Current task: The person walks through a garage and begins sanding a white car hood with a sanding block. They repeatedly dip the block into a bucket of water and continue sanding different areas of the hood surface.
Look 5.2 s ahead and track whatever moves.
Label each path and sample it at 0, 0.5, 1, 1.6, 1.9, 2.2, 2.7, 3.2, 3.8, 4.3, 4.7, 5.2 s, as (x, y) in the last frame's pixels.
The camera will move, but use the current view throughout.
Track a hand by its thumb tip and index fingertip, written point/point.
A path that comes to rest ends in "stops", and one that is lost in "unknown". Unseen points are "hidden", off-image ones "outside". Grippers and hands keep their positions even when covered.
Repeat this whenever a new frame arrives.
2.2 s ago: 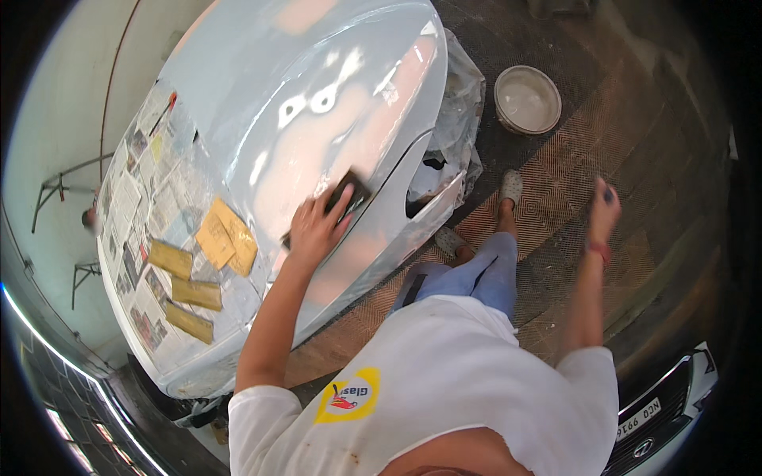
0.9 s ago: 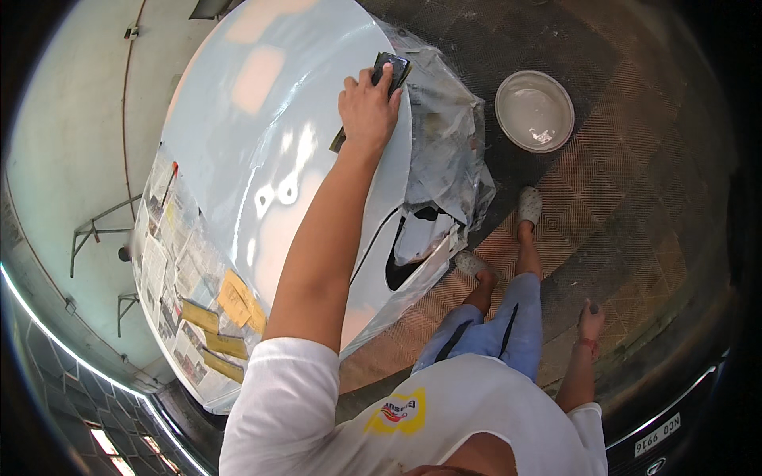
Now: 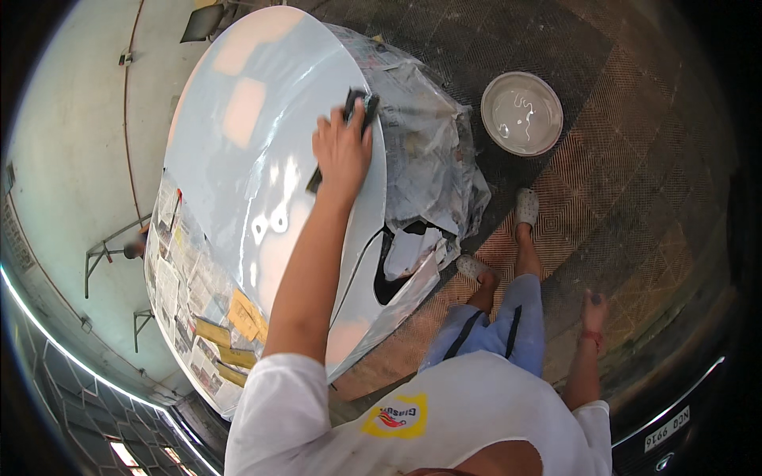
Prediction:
black sanding block with sandpaper: (345, 138) (348, 119) (334, 150) (316, 136) (328, 139) (336, 154) (327, 218) (330, 276) (349, 214) (370, 213) (392, 165) (413, 122)
dark blue rag: (595, 299) (596, 288) (598, 282) (599, 285) (594, 289) (602, 269) (288, 224) (236, 237) (236, 247) (233, 251) stops
left hand: (368, 131)/(362, 102) (368, 113)/(360, 84) (356, 143)/(346, 115) (335, 127)/(325, 102) (348, 130)/(339, 104) (355, 148)/(346, 120) (247, 206)/(271, 170) (249, 237)/(235, 226) (247, 249)/(237, 237) (240, 249)/(233, 240) (238, 259)/(230, 252) (238, 253)/(230, 247)
right hand: (590, 289)/(596, 294) (590, 281)/(598, 284) (590, 273)/(599, 276) (593, 277)/(600, 281) (587, 281)/(596, 285) (594, 264)/(601, 266) (343, 217)/(365, 166) (321, 269)/(309, 237) (339, 208)/(321, 171) (364, 204)/(343, 167) (385, 167)/(370, 127) (399, 118)/(389, 77)

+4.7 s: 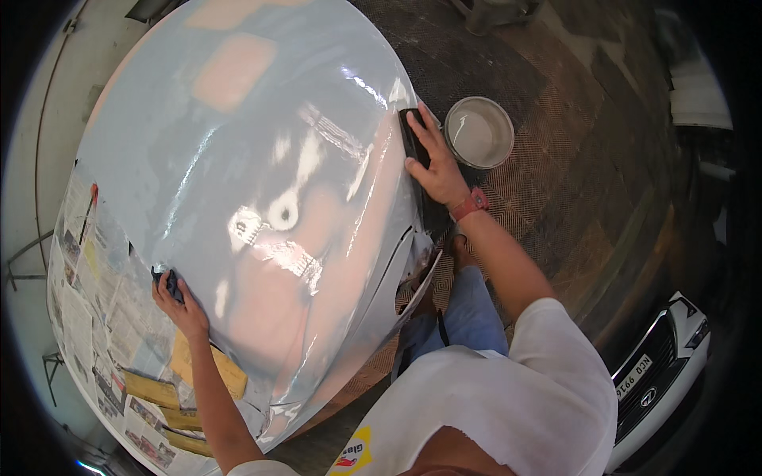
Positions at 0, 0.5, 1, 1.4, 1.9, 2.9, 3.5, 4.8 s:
black sanding block with sandpaper: (423, 157) (439, 119) (426, 130) (406, 185) (387, 232) (422, 113) (396, 113) (296, 364)
dark blue rag: (169, 283) (169, 275) (169, 276) (170, 275) (171, 270) (170, 273) (173, 278) (175, 264)
left hand: (178, 281)/(165, 272) (179, 273)/(166, 264) (177, 273)/(165, 264) (178, 272)/(165, 262) (179, 265)/(164, 255) (177, 269)/(163, 258) (182, 274)/(167, 264) (184, 261)/(170, 252)
right hand: (408, 160)/(408, 114) (423, 113)/(423, 72) (408, 120)/(416, 78) (398, 165)/(420, 124) (380, 208)/(414, 170) (407, 93)/(421, 60) (385, 91)/(394, 56) (288, 353)/(276, 328)

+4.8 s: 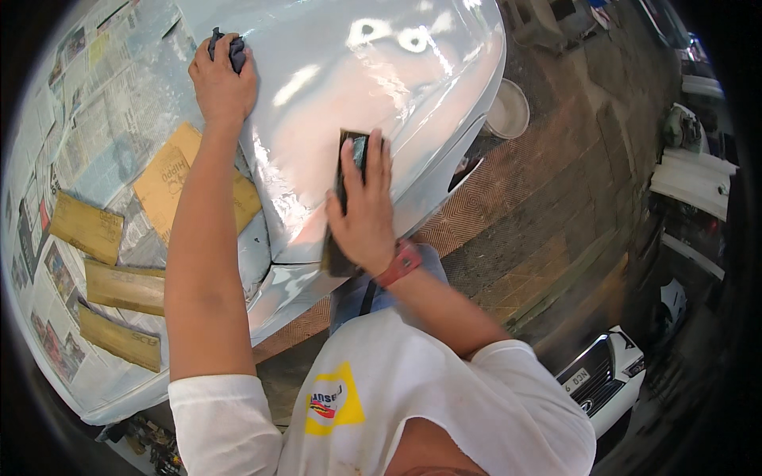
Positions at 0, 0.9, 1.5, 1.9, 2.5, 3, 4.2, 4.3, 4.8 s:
black sanding block with sandpaper: (348, 202) (377, 174) (456, 118) (450, 145) (449, 108) (396, 168) (456, 93) (401, 152) (463, 102)
dark blue rag: (230, 51) (233, 47) (241, 40) (244, 38) (244, 41) (374, 92) hidden hidden (507, 282)
left hand: (247, 51)/(235, 35) (249, 49)/(241, 32) (258, 42)/(248, 25) (259, 41)/(249, 24) (261, 43)/(252, 26) (388, 72)/(381, 44) (448, 102)/(467, 79) (395, 167)/(420, 139) (456, 108)/(474, 88)
right hand: (334, 192)/(351, 141) (371, 156)/(403, 114) (463, 89)/(496, 75) (457, 119)/(488, 100) (451, 80)/(487, 66) (461, 158)/(479, 125) (521, 314)/(518, 320) (493, 328)/(491, 333) (506, 272)/(506, 277)

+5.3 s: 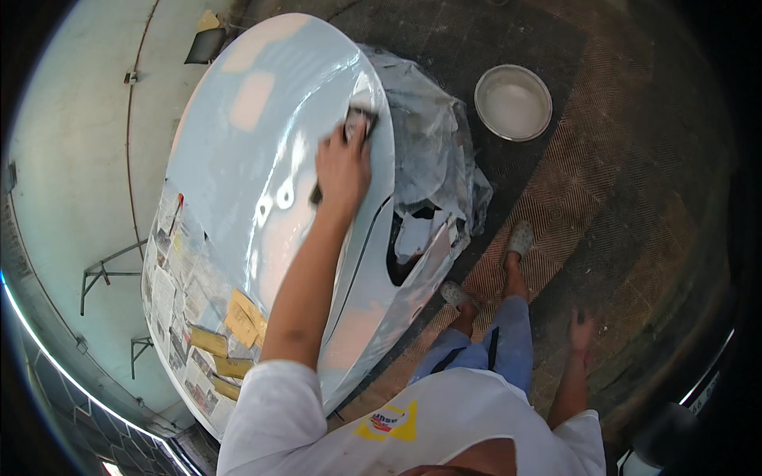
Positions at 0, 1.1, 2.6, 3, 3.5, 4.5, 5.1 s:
black sanding block with sandpaper: (345, 155) (331, 150) (298, 299) (301, 313) (317, 293) (347, 198) (332, 241)
dark blue rag: (581, 317) (595, 278) hidden hidden hidden (596, 317) (605, 296)
left hand: (367, 148)/(363, 121) (350, 143)/(344, 119) (311, 302)/(311, 286) (317, 314)/(314, 300) (336, 287)/(334, 268) (367, 188)/(365, 161) (353, 235)/(352, 207)
right hand: (575, 309)/(582, 313) (587, 270)/(597, 273) (561, 338)/(573, 339) (558, 334)/(570, 336) (564, 327)/(576, 329) (588, 308)/(593, 313) (598, 290)/(607, 290)

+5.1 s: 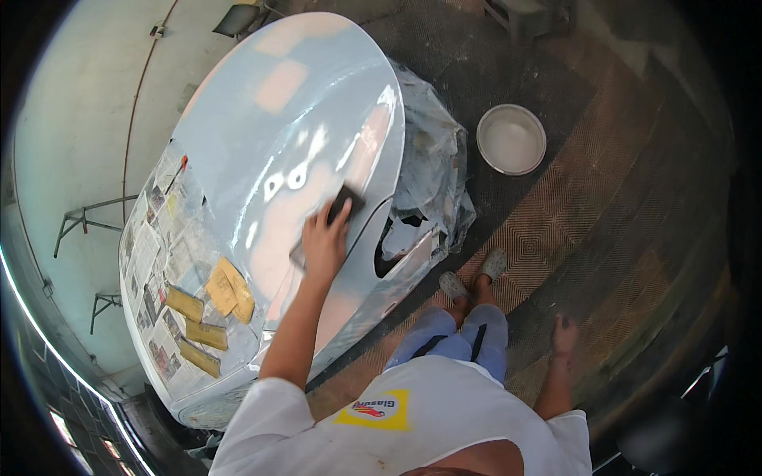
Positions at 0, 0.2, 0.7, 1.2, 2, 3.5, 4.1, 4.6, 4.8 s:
black sanding block with sandpaper: (327, 228) (308, 273) (343, 172) (329, 177) (332, 195) (365, 159) (388, 157) (404, 118) (369, 155)
dark blue rag: (564, 321) (563, 326) (545, 226) (512, 153) (489, 139) (226, 222) (228, 217) (228, 219) (224, 226)
left hand: (345, 227)/(350, 201) (322, 273)/(325, 252) (361, 170)/(365, 144) (336, 194)/(332, 169) (333, 211)/(336, 184) (234, 225)/(220, 208) (235, 216)/(225, 203) (235, 218)/(225, 205) (231, 225)/(222, 212)
right hand: (558, 314)/(567, 317) (556, 318)/(567, 321) (536, 230)/(555, 216) (511, 153)/(512, 149) (497, 127)/(487, 132) (348, 148)/(378, 118) (373, 149)/(395, 114) (387, 106)/(408, 77) (355, 155)/(366, 116)

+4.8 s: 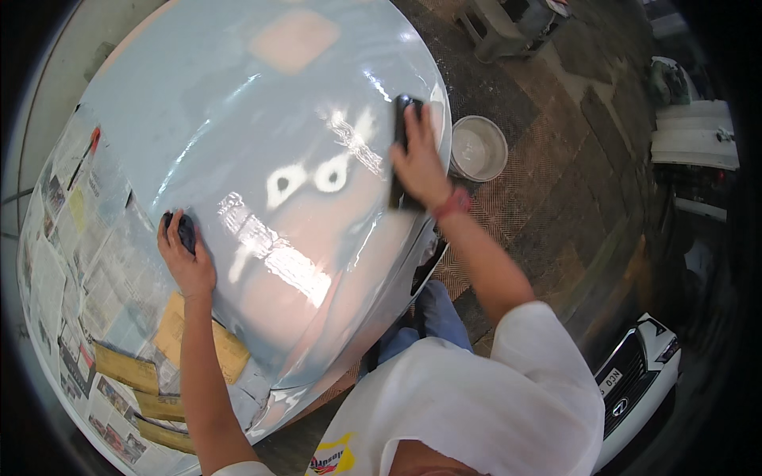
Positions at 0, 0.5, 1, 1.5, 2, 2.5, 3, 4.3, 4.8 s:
black sanding block with sandpaper: (408, 152) (410, 137) (436, 113) (429, 145) (374, 253) (387, 246) (390, 204) (323, 270) (392, 128)
dark blue rag: (182, 231) (179, 237) (181, 234) (181, 231) (183, 227) (183, 224) (181, 228) (489, 196) (521, 304)
left hand: (192, 229)/(179, 209) (189, 236)/(176, 217) (193, 232)/(180, 213) (191, 228)/(179, 209) (192, 224)/(179, 204) (192, 221)/(178, 204) (190, 225)/(176, 207) (330, 284)/(340, 256) (395, 144)/(406, 117)
right hand: (392, 148)/(413, 107) (392, 132)/(411, 93) (425, 100)/(439, 68) (415, 138)/(434, 101) (359, 246)/(380, 200) (373, 241)/(398, 196) (376, 192)/(396, 146) (480, 193)/(476, 188) (515, 301)/(519, 299)

